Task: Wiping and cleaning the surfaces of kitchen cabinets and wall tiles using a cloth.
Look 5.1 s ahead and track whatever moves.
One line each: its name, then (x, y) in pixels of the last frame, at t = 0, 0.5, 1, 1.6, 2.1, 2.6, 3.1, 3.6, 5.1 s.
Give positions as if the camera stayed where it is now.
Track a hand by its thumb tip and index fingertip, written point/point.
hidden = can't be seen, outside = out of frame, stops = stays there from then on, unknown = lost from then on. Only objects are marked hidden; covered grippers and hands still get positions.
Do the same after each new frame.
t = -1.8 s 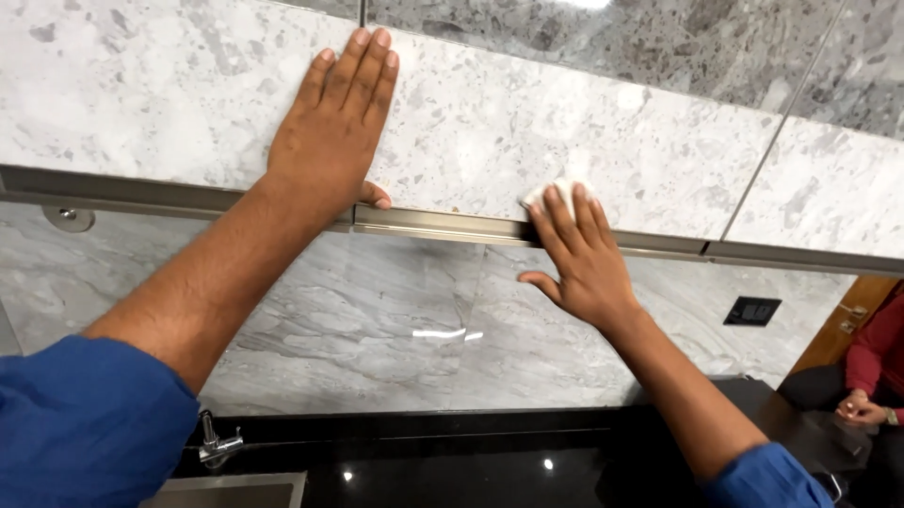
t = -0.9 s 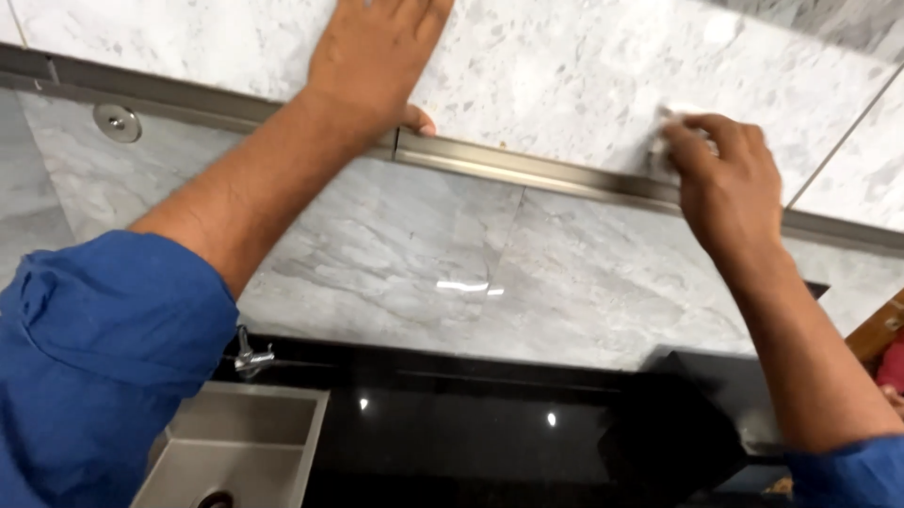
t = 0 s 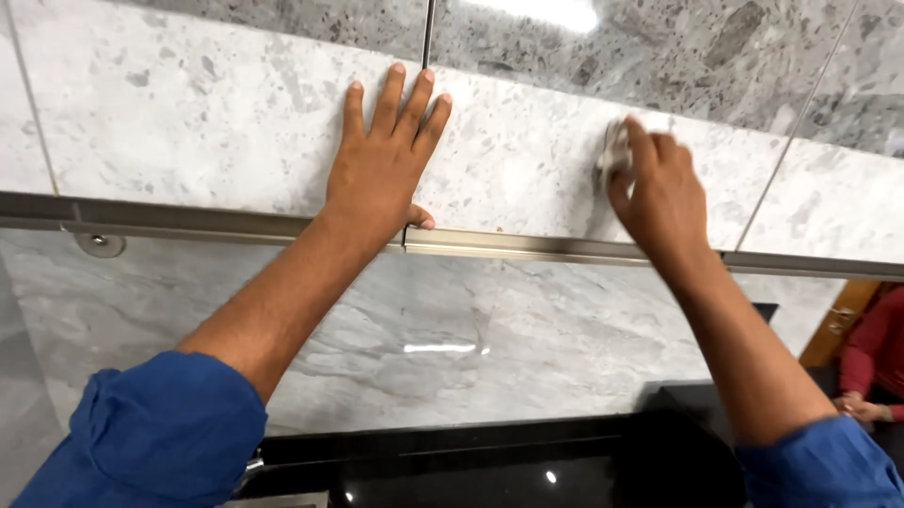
small white cloth: (616, 152) (535, 170) (499, 174) (582, 118) (637, 101) (551, 95) (429, 170) (454, 93) (460, 25)
left hand: (428, 229)/(445, 95) (430, 226)/(443, 98) (426, 220)/(433, 101) (423, 220)/(429, 103) (417, 226)/(448, 94) (416, 223)/(447, 87) (420, 222)/(419, 95) (420, 216)/(430, 92) (445, 79)/outside
right hand: (619, 179)/(629, 121) (548, 197)/(545, 138) (505, 192)/(503, 140) (601, 138)/(595, 116) (650, 126)/(645, 119) (556, 125)/(549, 110) (445, 186)/(425, 162) (466, 130)/(444, 95) (449, 94)/(455, 20)

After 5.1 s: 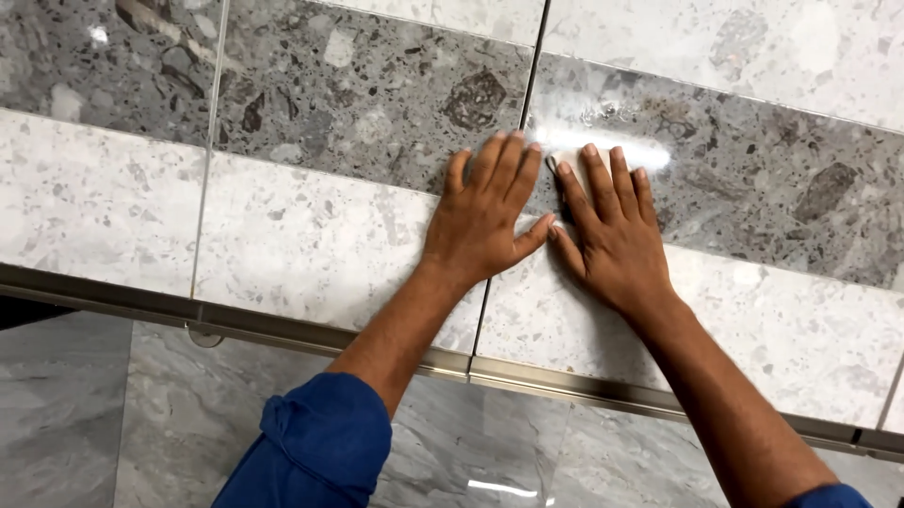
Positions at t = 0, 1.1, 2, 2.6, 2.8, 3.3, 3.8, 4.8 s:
small white cloth: (568, 169) (705, 150) (714, 105) (757, 172) (725, 204) (760, 133) (770, 129) (784, 139)
left hand: (549, 213)/(525, 148) (569, 213)/(556, 141) (599, 182)/(585, 109) (600, 179)/(590, 106) (600, 179)/(590, 108) (622, 184)/(589, 104) (630, 166)/(601, 84) unknown
right hand: (553, 226)/(563, 165) (653, 207)/(686, 144) (699, 145)/(690, 100) (762, 199)/(746, 172) (732, 242)/(712, 207) (763, 158)/(754, 111) (756, 158)/(763, 106) (781, 149)/(800, 97)

